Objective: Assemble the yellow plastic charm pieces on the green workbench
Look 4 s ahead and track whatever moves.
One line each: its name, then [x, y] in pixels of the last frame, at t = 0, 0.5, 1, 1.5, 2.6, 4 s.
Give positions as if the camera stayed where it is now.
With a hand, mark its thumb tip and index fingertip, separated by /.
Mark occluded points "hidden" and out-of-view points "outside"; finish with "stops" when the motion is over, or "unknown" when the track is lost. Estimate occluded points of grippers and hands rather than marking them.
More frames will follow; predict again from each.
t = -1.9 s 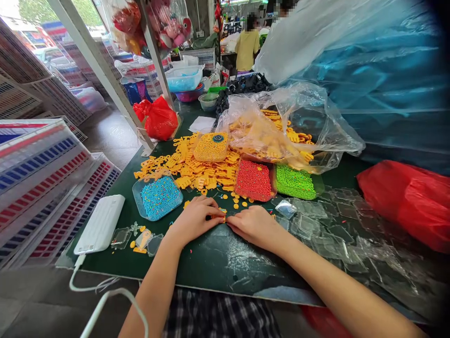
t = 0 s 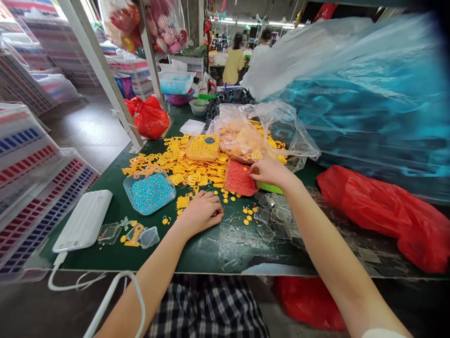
left hand: [222, 214]/[219, 216] [212, 210]/[210, 212] [206, 200]/[205, 203] [207, 203]/[207, 205] [215, 197]/[215, 197] [212, 200]/[214, 200]
right hand: [253, 175]/[252, 178] [249, 177]/[250, 180] [220, 194]/[223, 195] [210, 212]/[212, 213] [231, 181]/[230, 180] [263, 183]/[267, 182]

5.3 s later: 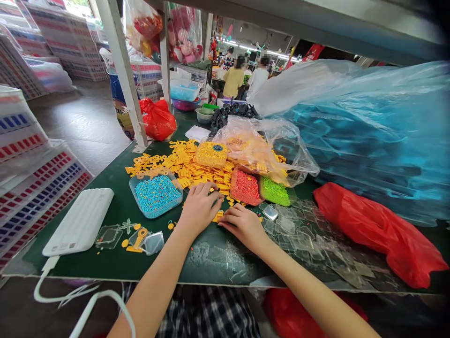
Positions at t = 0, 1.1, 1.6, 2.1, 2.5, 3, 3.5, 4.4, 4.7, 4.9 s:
clear plastic charm cover: hidden hidden hidden hidden hidden hidden hidden [269, 221] [241, 214] [228, 205]
left hand: [220, 199]/[221, 198] [217, 206]/[216, 208] [235, 205]/[233, 208] [237, 206]/[236, 204] [235, 206]/[235, 205] [235, 207]/[233, 210] [219, 212]/[216, 216] [225, 212]/[225, 215] [234, 210]/[233, 199] [231, 203]/[228, 196]
right hand: [217, 223]/[217, 222] [221, 220]/[218, 217] [255, 191]/[247, 195] [256, 192]/[246, 196] [258, 191]/[247, 196] [258, 191]/[248, 197] [274, 180]/[273, 184] [267, 227]/[266, 219] [241, 222]/[236, 212] [227, 213]/[222, 197]

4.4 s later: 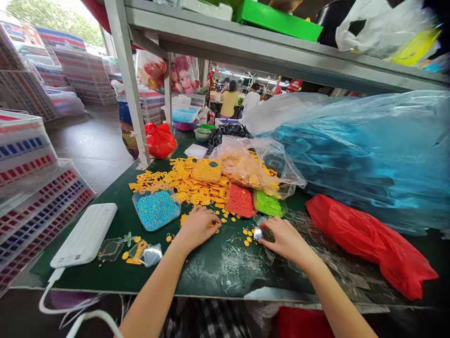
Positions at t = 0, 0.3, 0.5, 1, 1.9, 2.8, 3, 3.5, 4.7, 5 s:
clear plastic charm cover: [262, 233] [234, 226] [222, 216] [224, 218] [215, 226] [213, 225] [213, 226] [212, 231] [213, 228] [216, 222]
left hand: [220, 224]/[220, 227] [227, 221]/[227, 211] [224, 214]/[222, 208] [228, 232]/[227, 216] [217, 229]/[213, 222] [211, 231]/[210, 221] [211, 233]/[209, 223] [210, 237]/[209, 225] [209, 238]/[209, 224] [213, 231]/[213, 219]
right hand: [261, 238]/[260, 231] [234, 232]/[230, 223] [221, 224]/[216, 209] [227, 214]/[223, 211] [222, 229]/[221, 225] [217, 230]/[218, 222] [216, 230]/[215, 221] [215, 233]/[216, 227] [217, 231]/[213, 225] [219, 220]/[219, 219]

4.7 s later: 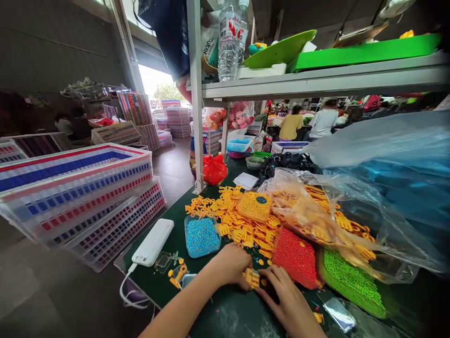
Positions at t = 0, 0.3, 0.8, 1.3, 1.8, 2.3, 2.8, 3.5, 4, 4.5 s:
yellow plastic charm base: [252, 278] [255, 271] [266, 259] hidden hidden hidden hidden hidden hidden hidden
clear plastic charm cover: [253, 278] [256, 273] [268, 259] hidden hidden hidden hidden hidden hidden hidden
yellow plastic charm base: hidden hidden hidden hidden hidden hidden hidden [261, 293] [258, 289] [259, 283]
left hand: [247, 290]/[249, 270] [252, 283]/[254, 267] [263, 263]/[267, 255] [253, 246]/[253, 230] [240, 234]/[245, 234] [235, 229]/[240, 229] [241, 248]/[244, 250] [246, 247]/[246, 249] [260, 257]/[261, 256] [262, 269]/[261, 273]
right hand: [257, 285]/[254, 274] [260, 272]/[261, 270] [267, 262]/[270, 267] [325, 195]/[331, 204] [389, 221]/[395, 226] [267, 250]/[268, 249] [264, 245]/[261, 247] [259, 289]/[256, 286] [253, 305]/[260, 286] [257, 294]/[264, 288]

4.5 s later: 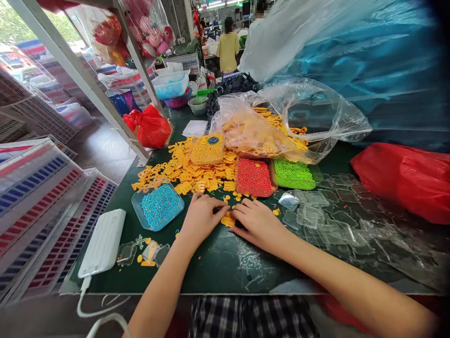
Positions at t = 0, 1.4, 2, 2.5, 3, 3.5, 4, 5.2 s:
yellow plastic charm base: [228, 220] [227, 219] [225, 220] [224, 221] [223, 222] [219, 233] stops
left hand: [227, 207]/[228, 210] [216, 197]/[217, 197] [230, 207]/[234, 206] [171, 178]/[170, 172] [184, 211]/[181, 201] [185, 209]/[179, 208] [184, 212]/[179, 205] [187, 209]/[177, 211]
right hand: [229, 228]/[234, 220] [229, 223]/[230, 218] [227, 228]/[227, 225] [228, 227]/[229, 226] [229, 227]/[231, 226] [223, 242]/[219, 227] [224, 242]/[225, 224] [224, 238]/[226, 223]

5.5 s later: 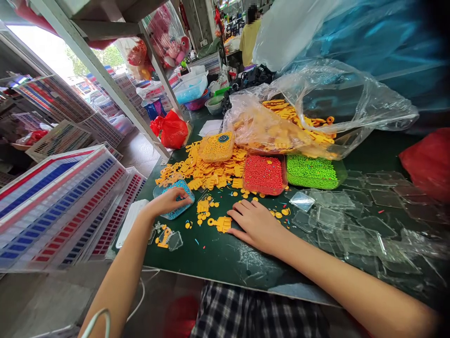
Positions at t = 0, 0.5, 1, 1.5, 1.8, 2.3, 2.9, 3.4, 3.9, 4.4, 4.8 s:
left hand: [195, 200]/[188, 204] [187, 199]/[181, 203] [178, 192]/[178, 194] [181, 196]/[183, 197] [182, 195]/[185, 195] [189, 207]/[187, 204] [187, 203]/[189, 201] [192, 203]/[188, 205] [218, 209]/[218, 211] [224, 215]/[223, 218] [228, 219]/[227, 222]

